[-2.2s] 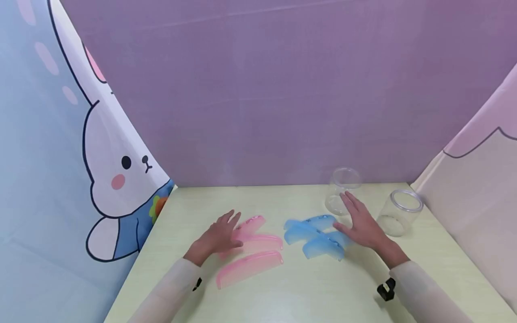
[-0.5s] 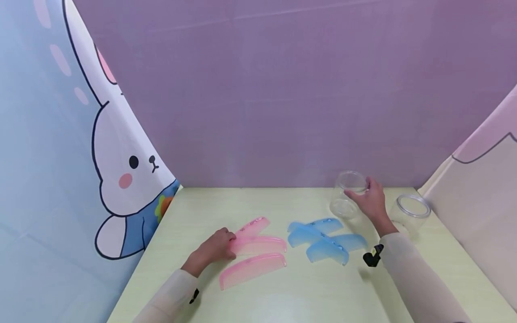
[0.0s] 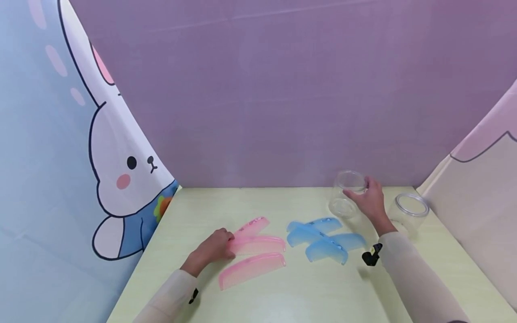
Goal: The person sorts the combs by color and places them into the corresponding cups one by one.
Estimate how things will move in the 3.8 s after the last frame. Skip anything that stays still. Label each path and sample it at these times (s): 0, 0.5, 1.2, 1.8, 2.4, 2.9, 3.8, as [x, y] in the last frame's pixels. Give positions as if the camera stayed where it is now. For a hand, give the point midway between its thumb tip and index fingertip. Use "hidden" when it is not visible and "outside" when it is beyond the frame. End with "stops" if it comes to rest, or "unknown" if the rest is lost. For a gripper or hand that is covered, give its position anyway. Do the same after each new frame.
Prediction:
pink comb: [257, 244] [256, 241] [259, 232] [265, 225] [276, 215] [292, 200] [318, 184]
left hand: [232, 249] [231, 247] [236, 239] [244, 231] [256, 219] [271, 207] [298, 189]

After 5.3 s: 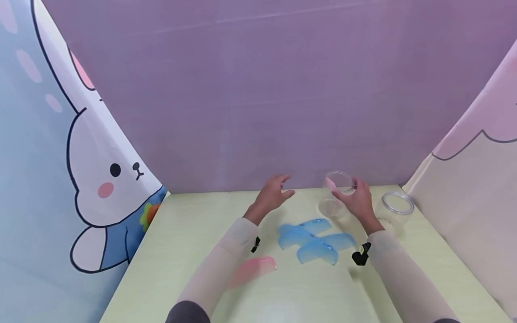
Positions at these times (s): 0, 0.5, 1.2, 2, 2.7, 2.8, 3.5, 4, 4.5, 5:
left hand: [291, 183] [263, 200] [231, 225] [216, 257] [215, 260] [215, 260] [213, 257] [215, 249] [218, 247] [221, 237]

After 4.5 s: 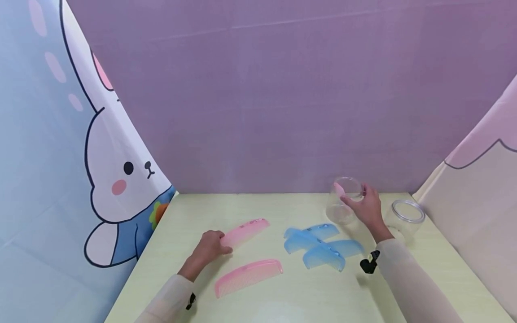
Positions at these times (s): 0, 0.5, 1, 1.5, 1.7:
pink comb: [243, 233] [245, 231] [249, 227] [257, 217] hidden
left hand: [225, 247] [228, 237] [232, 230] [239, 221] unknown

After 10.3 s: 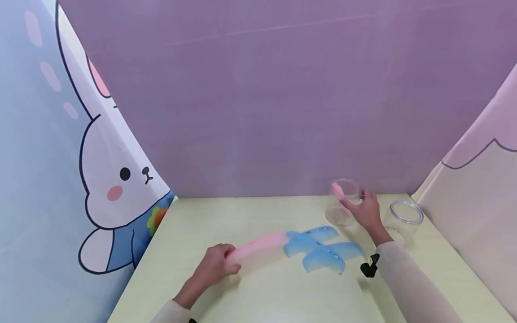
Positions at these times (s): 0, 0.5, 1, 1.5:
pink comb: [256, 248] [261, 239] [274, 228] [283, 217]
left hand: [236, 261] [241, 250] [254, 237] [264, 226]

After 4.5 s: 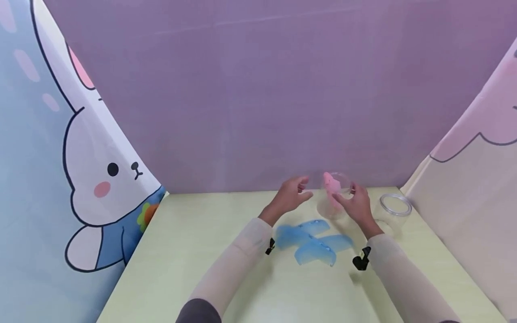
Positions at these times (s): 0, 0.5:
left hand: [310, 186] [296, 197]

